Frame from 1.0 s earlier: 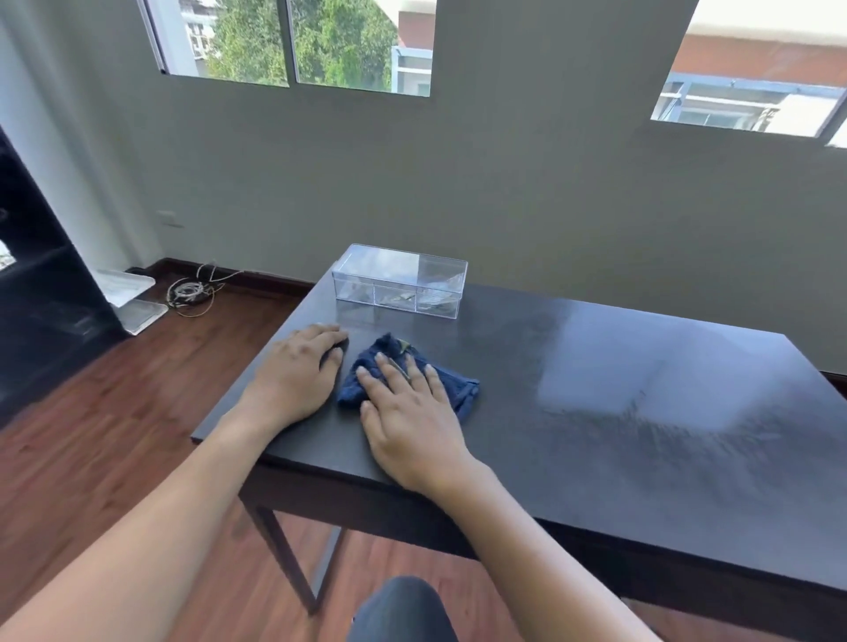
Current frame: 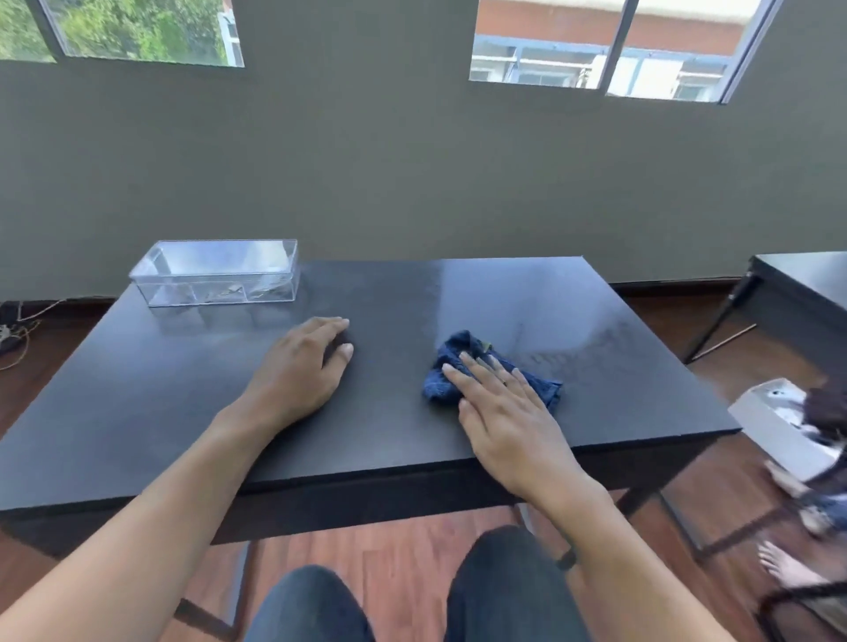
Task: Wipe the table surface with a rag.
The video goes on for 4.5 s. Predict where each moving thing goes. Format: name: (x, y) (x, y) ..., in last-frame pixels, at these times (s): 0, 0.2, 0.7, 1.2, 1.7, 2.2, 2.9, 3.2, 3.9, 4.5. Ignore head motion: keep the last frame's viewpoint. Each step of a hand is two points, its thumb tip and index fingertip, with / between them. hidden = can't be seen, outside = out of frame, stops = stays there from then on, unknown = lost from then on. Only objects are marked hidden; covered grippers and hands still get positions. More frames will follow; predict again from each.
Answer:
blue rag: (490, 376) (600, 346) (529, 406) (592, 296) (497, 371) (592, 289) (522, 343) (563, 301) (393, 275) (370, 347)
left hand: (345, 348)/(342, 324) (368, 347)/(363, 322) (372, 349)/(367, 324) (373, 347)/(369, 321) (372, 347)/(368, 320) (374, 346)/(369, 320) (373, 346)/(368, 321) (337, 344)/(333, 330) (281, 351)/(281, 327) (281, 351)/(278, 325)
right hand: (464, 399)/(450, 360) (575, 358)/(566, 331) (511, 436)/(485, 398) (558, 288)/(554, 280) (488, 398)/(458, 372) (578, 295)/(564, 282) (528, 366)/(498, 348) (558, 315)/(537, 301) (369, 285)/(358, 272) (360, 379)/(330, 354)

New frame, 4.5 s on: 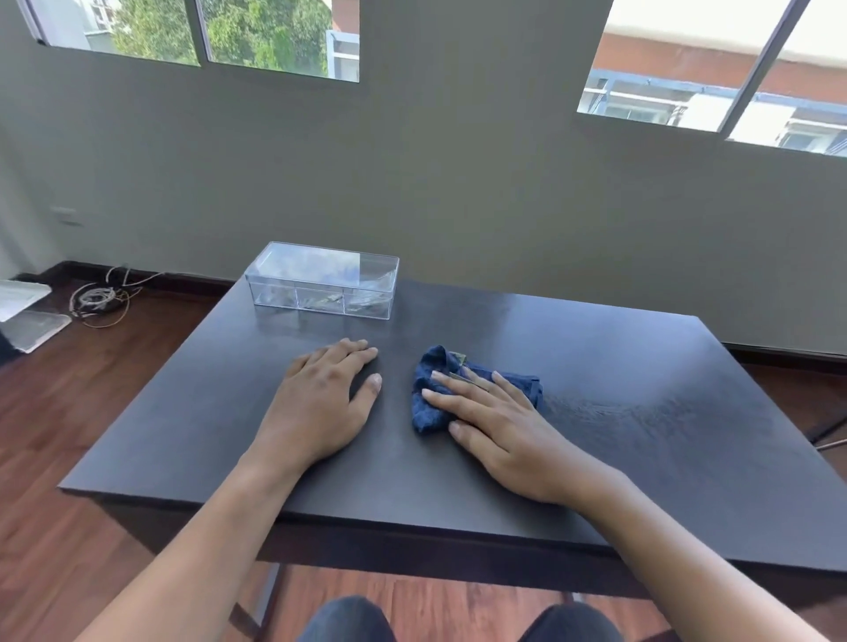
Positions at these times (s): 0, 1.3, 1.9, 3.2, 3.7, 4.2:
blue rag: (470, 389) (655, 432) (724, 418) (752, 490) (754, 488) (746, 480)
left hand: (375, 375)/(373, 346) (623, 405)/(582, 389) (688, 353)/(673, 345) (722, 451)/(702, 402) (718, 455)/(695, 408) (651, 431)/(627, 387)
right hand: (456, 422)/(426, 389) (626, 390)/(631, 373) (763, 367)/(738, 350) (739, 445)/(733, 410) (743, 449)/(734, 413) (728, 440)/(725, 406)

